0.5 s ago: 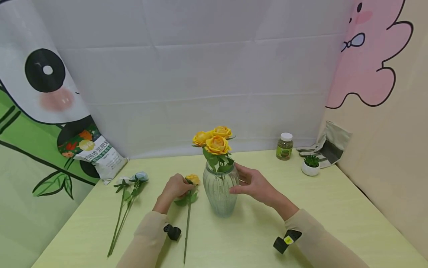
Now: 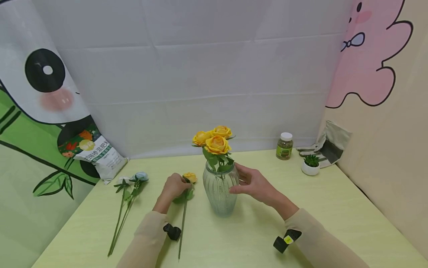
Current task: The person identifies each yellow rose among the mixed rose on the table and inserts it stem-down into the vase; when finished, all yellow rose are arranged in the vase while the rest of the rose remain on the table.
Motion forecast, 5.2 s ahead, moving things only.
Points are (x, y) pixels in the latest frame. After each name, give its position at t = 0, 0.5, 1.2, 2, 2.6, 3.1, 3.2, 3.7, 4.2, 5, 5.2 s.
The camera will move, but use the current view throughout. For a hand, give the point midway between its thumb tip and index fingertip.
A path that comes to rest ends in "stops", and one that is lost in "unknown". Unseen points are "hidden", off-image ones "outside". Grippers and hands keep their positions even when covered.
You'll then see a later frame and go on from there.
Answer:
yellow rose: (186, 200) (184, 184) (178, 167) (158, 147) (142, 141) (128, 140) (126, 140) (132, 140) (153, 141) (170, 144) (178, 146)
left hand: (183, 187) (177, 166) (165, 145) (134, 133) (111, 131) (93, 132) (90, 132) (99, 131) (125, 130) (145, 133) (155, 133)

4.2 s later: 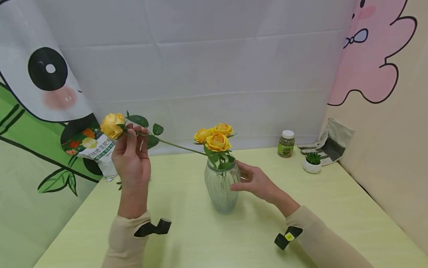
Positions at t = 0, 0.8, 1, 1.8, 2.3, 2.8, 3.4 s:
yellow rose: (154, 138) (171, 141) (179, 144) (197, 150) (209, 156) (214, 160) (216, 161)
left hand: (127, 128) (146, 130) (157, 131) (177, 137) (193, 138) (201, 143) (204, 148)

